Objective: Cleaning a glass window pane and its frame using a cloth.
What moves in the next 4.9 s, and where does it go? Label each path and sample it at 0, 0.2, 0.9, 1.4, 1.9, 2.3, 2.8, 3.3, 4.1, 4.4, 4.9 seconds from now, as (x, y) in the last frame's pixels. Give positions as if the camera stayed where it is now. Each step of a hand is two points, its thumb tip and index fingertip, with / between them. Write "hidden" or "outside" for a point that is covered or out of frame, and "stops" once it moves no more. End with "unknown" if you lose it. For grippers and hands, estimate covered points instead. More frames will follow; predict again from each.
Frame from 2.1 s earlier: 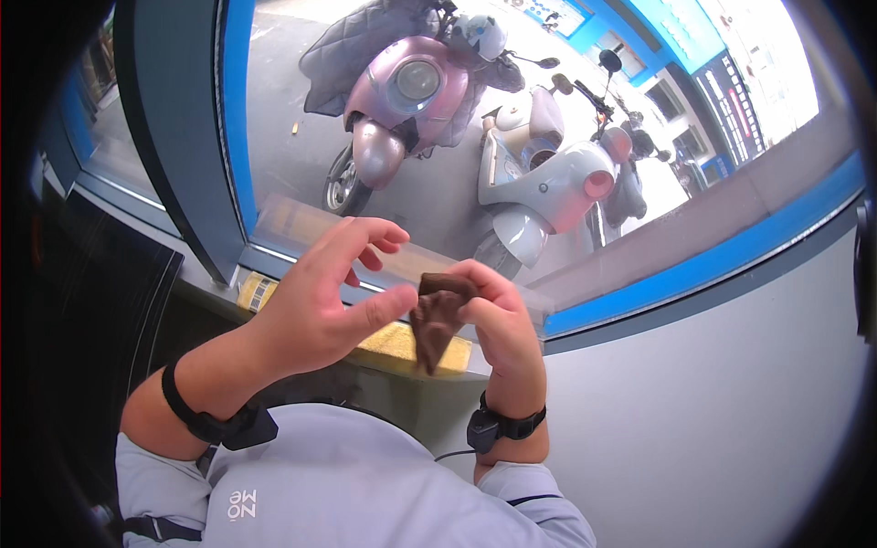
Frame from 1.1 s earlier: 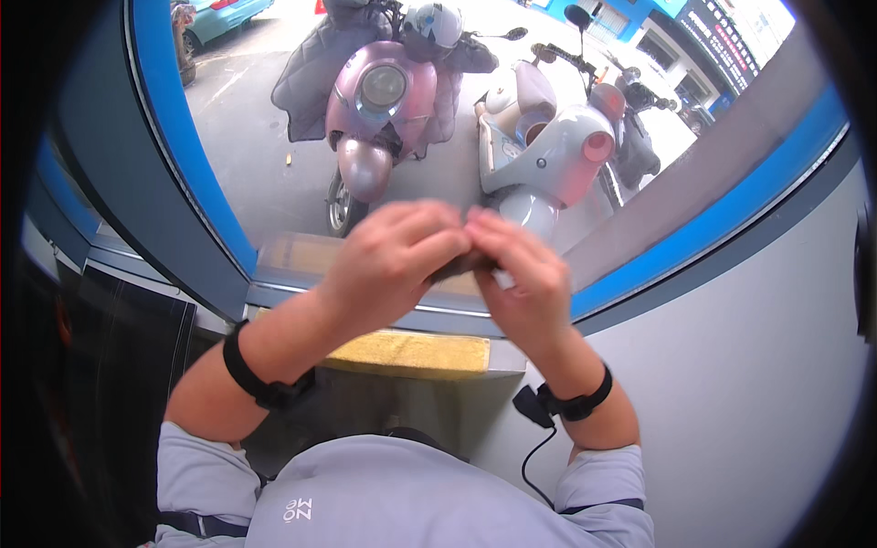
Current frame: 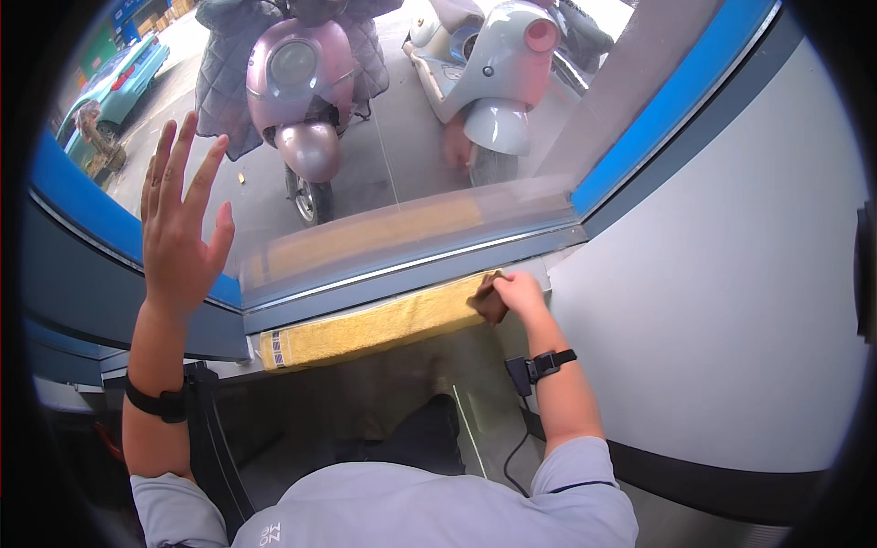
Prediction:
brown cleaning cloth: (489, 297) (612, 143) (469, 219) (434, 313) (322, 378) (148, 168) (110, 195) (246, 297) (278, 286) (133, 119) (288, 269)
left hand: (209, 201)/(226, 141) (221, 210)/(237, 152) (235, 295)/(247, 254) (290, 349)/(287, 324) (316, 388)/(316, 364) (212, 387)/(198, 366) (227, 417)/(221, 409) (328, 448)/(324, 443) (331, 457)/(329, 453) (329, 453)/(328, 450) (329, 447)/(328, 445)
right hand: (497, 280)/(502, 284) (614, 153)/(626, 150) (463, 240)/(452, 220) (439, 305)/(435, 301) (314, 374)/(309, 352) (147, 182)/(146, 155) (132, 220)/(96, 204) (267, 301)/(247, 300) (298, 290)/(277, 290) (161, 120)/(116, 114) (310, 279)/(289, 276)

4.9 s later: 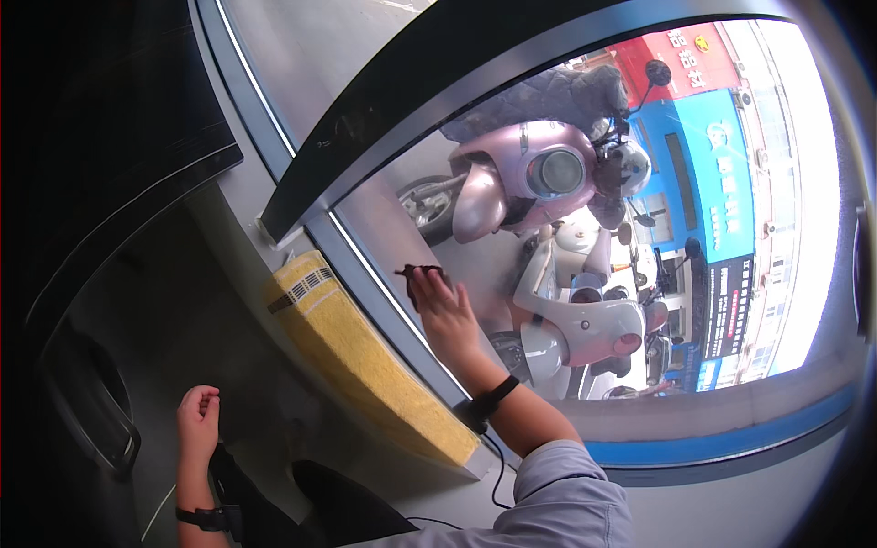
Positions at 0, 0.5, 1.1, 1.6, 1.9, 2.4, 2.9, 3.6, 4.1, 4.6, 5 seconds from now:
brown cleaning cloth: (423, 277) (466, 290) (705, 316) (487, 325) (670, 310) (532, 337) (518, 353) (497, 362) (696, 318) (489, 386) (671, 357)
left hand: (213, 397)/(215, 393) (221, 383)/(224, 379) (232, 379)/(234, 374) (219, 410)/(221, 406) (237, 399)/(239, 393) (234, 408)/(237, 405) (297, 367)/(302, 361) (270, 329)/(275, 322) (245, 334)/(250, 326) (259, 359)/(263, 350) (301, 344)/(306, 337)
right hand: (423, 307)/(417, 280) (469, 311)/(458, 283) (682, 330)/(715, 316) (495, 351)/(490, 322) (639, 324)/(665, 306) (531, 358)/(536, 332) (497, 355)/(521, 344) (489, 350)/(507, 369) (689, 313)/(710, 309) (490, 380)/(490, 393) (662, 352)/(685, 350)

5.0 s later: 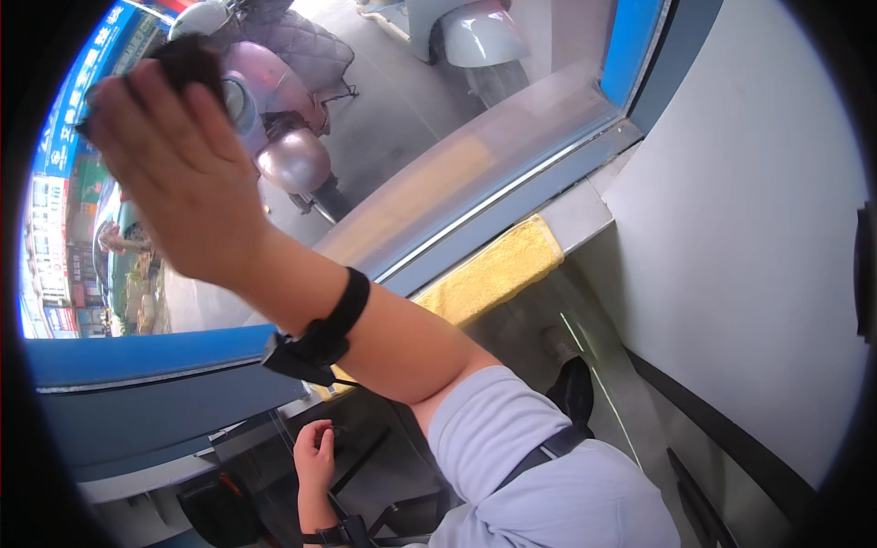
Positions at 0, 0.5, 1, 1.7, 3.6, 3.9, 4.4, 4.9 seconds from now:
brown cleaning cloth: (171, 71) (421, 231) (455, 234) (493, 319) hidden hidden hidden hidden
left hand: (329, 431)/(328, 424) (332, 439)/(331, 431) (326, 429)/(322, 420) outside (248, 530)/(245, 526) (183, 492)/(170, 487) (129, 420)/(101, 444) (132, 425)/(99, 435)
right hand: (143, 194)/(116, 129) (417, 230)/(431, 227) (450, 227)/(445, 225) (489, 326)/(485, 322) unknown

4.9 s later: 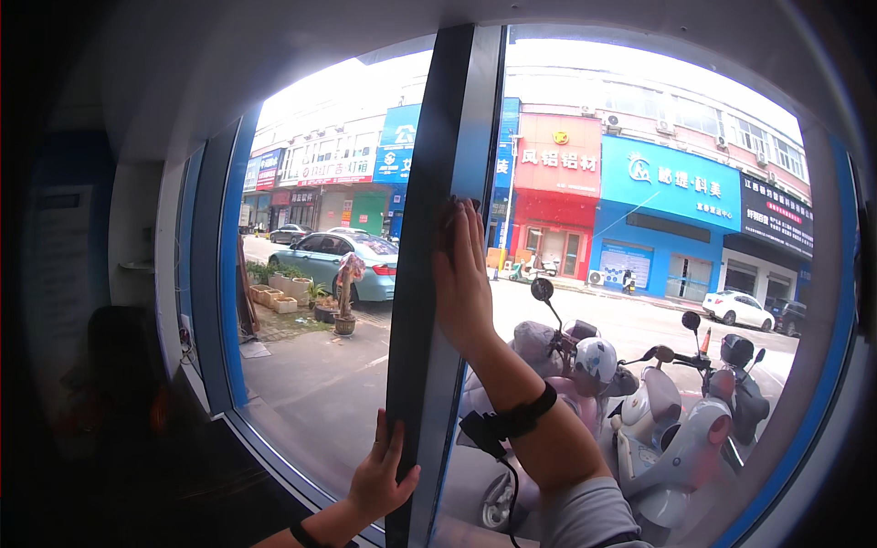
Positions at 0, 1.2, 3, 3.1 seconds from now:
brown cleaning cloth: (460, 212) (479, 115) (454, 47) (456, 43)
left hand: (419, 470)/(399, 421) (418, 479)/(402, 435) (425, 490)/(417, 437) (425, 491)/(418, 438)
right hand: (442, 239)/(465, 192) (485, 139)/(484, 103) (470, 59)/(460, 36) (469, 55)/(457, 33)

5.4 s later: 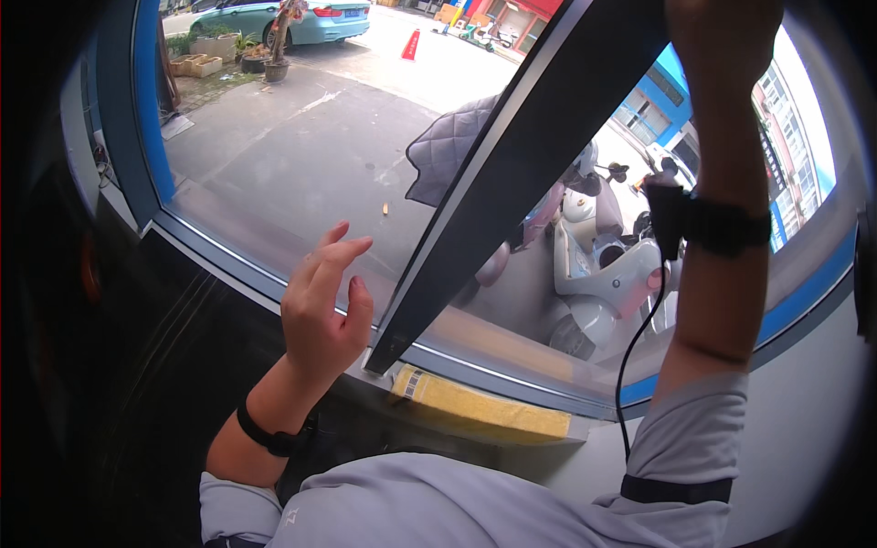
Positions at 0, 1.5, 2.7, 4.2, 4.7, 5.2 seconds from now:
brown cleaning cloth: hidden (423, 150) hidden (431, 262) (392, 353) (459, 434)
left hand: (349, 276)/(364, 245) (456, 167)/(407, 120) (524, 172)/(570, 116) (416, 271)/(433, 240) (386, 361)/(390, 338) (471, 442)/(454, 427)
right hand: outside (523, 422)/(519, 420) (521, 432)/(516, 431) (528, 448)/(522, 446) (534, 449)/(528, 447) (483, 449)/(466, 423)

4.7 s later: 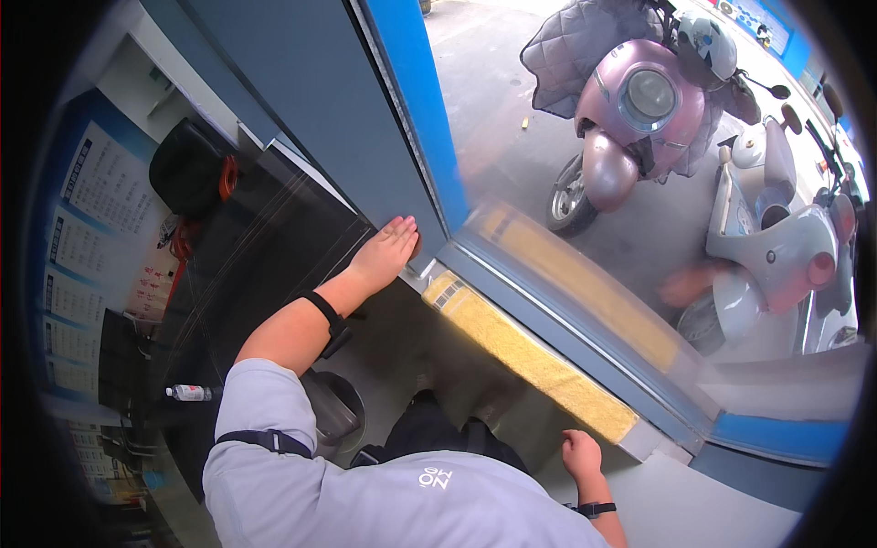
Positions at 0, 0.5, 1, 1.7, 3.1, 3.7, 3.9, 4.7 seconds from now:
brown cleaning cloth: (412, 247) (421, 358) (405, 342) (458, 248) (427, 254) (420, 248) (404, 225) (322, 268)
left hand: (403, 253)/(415, 230) (437, 376)/(429, 349) (417, 352)/(405, 323) (309, 368)/(310, 361) (330, 351)/(333, 346) (331, 341)/(334, 335) (329, 334)/(332, 329) (320, 291)/(321, 247)
right hand: (567, 440)/(564, 434) (436, 390)/(432, 348) (408, 365)/(413, 339) (452, 247)/(452, 249) (422, 255)/(432, 252) (399, 258)/(431, 234) (381, 230)/(417, 206) (334, 295)/(318, 256)

